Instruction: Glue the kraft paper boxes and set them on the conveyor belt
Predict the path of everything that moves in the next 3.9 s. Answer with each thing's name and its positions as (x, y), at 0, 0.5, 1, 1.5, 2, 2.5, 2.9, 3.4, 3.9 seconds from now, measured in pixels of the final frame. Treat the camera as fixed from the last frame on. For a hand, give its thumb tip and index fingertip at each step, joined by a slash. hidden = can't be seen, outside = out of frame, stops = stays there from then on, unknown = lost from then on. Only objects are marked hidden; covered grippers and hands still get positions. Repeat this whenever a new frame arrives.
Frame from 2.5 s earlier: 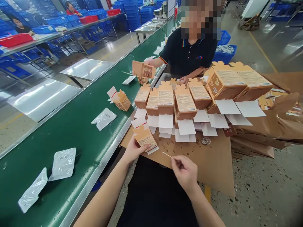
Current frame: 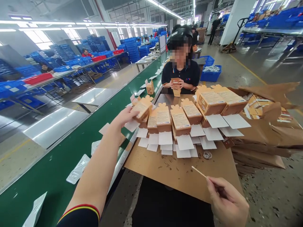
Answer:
thin glue stick: (200, 173) (213, 157) (170, 172) (170, 172) (180, 178) (182, 177) (195, 176) (200, 176) (213, 164)
kraft paper box: (143, 109) (143, 158) (150, 154) (151, 157) (156, 161) (134, 153) (106, 144) stops
kraft paper box: hidden hidden hidden (149, 120) (149, 120) (149, 120) (149, 120) (153, 116) (146, 143)
left hand: (140, 111)/(135, 112) (151, 167)/(146, 159) (159, 164)/(153, 156) (160, 167)/(153, 158) (163, 170)/(153, 158) unknown
right hand: (208, 178)/(206, 182) (213, 156)/(213, 163) (176, 175)/(174, 182) (175, 174)/(173, 181) (186, 180)/(184, 187) (187, 181)/(187, 186) (199, 181)/(199, 184) (207, 183)/(206, 186) (220, 168)/(219, 172)

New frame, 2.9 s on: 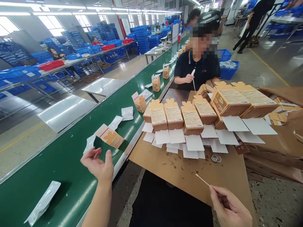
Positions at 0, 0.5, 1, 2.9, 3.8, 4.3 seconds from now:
thin glue stick: (204, 180) (211, 182) (227, 171) (222, 162) (168, 166) (185, 177)
kraft paper box: (159, 115) (164, 112) (154, 139) (137, 167) (150, 153) (157, 160)
left hand: (114, 144)/(97, 141) (166, 115)/(164, 111) (151, 123)/(147, 114) (132, 173)/(134, 159) (153, 156)/(144, 146) (163, 166)/(149, 156)
right hand: (208, 187)/(207, 189) (218, 191)/(216, 194) (235, 178)/(233, 181) (227, 165)/(227, 168) (172, 168)/(170, 173) (192, 179)/(189, 186)

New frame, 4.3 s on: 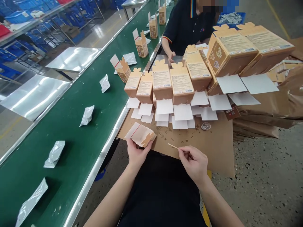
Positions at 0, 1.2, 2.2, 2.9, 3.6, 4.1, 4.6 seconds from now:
thin glue stick: (174, 147) (175, 147) (196, 147) (211, 128) (159, 141) (172, 147) (175, 149)
kraft paper box: (142, 136) (84, 119) (103, 80) stops
kraft paper box: (133, 82) (133, 82) hidden (133, 126) (138, 126) (146, 136) (86, 130)
left hand: (151, 140)/(136, 133) (108, 125)/(93, 121) unknown
right hand: (180, 149)/(178, 154) (180, 151)/(180, 154) (202, 153)/(202, 155) (213, 130)/(212, 134) (163, 142)/(161, 148) (178, 148)/(176, 153) (180, 152)/(179, 156)

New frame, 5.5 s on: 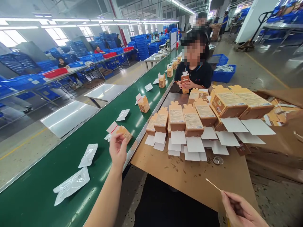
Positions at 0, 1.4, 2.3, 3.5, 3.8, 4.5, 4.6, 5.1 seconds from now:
thin glue stick: (214, 185) (205, 172) (180, 176) (203, 179) (210, 179) (226, 163) (226, 163) (173, 175)
kraft paper box: (161, 119) (159, 150) (162, 157) (142, 125) stops
kraft paper box: (152, 124) (152, 124) (152, 124) (152, 124) (152, 124) (146, 147) (151, 149) (157, 152)
left hand: (125, 137)/(120, 133) (163, 159)/(155, 150) (165, 167)/(156, 154) (122, 143)/(104, 140) (145, 126)/(142, 124) (151, 154)/(147, 147) (157, 157)/(153, 149) (164, 162)/(156, 151)
right hand: (221, 192)/(222, 194) (211, 177)/(208, 180) (186, 178)/(183, 184) unknown

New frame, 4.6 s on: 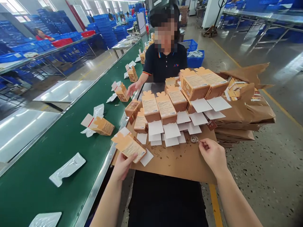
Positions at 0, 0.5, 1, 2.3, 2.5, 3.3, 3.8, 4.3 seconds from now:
thin glue stick: (198, 141) (155, 164) (163, 161) (172, 162) (182, 163) (186, 161) (201, 143) (199, 142)
kraft paper box: (130, 146) (137, 147) (141, 153) (87, 147) (97, 129) stops
kraft paper box: (133, 108) (133, 108) (133, 108) (133, 108) (133, 108) (126, 117) (122, 180) (122, 165)
left hand: (136, 152)/(133, 146) (144, 156)/(137, 146) (148, 161)/(138, 149) (96, 154)/(72, 155) (97, 149)/(85, 148) (128, 123)/(119, 119) (105, 203)/(121, 171) (123, 176)/(128, 158)
right hand: (199, 140)/(200, 145) (160, 164)/(158, 172) (168, 162)/(167, 168) (177, 166)/(178, 169) (186, 166)/(188, 168) (193, 167)/(193, 169) (203, 143)/(203, 147) (202, 143)/(203, 146)

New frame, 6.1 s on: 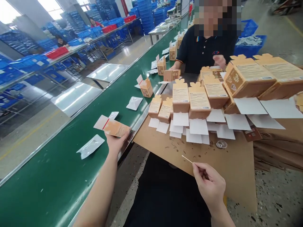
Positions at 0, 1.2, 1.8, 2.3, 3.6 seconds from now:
thin glue stick: (188, 160) (229, 156) (221, 149) (166, 154) (181, 160)
kraft paper box: (116, 129) (131, 107) stops
kraft paper box: (155, 106) (154, 109) (157, 134) (154, 135) (117, 125)
left hand: (130, 132)/(115, 127) (151, 113)/(150, 115) (158, 145)/(153, 133) (155, 143)/(153, 133) (124, 129)/(111, 127)
right hand: (195, 164)/(192, 169) (237, 164)/(233, 166) (225, 153)/(224, 156) (169, 153)/(167, 160) (187, 163)/(186, 168)

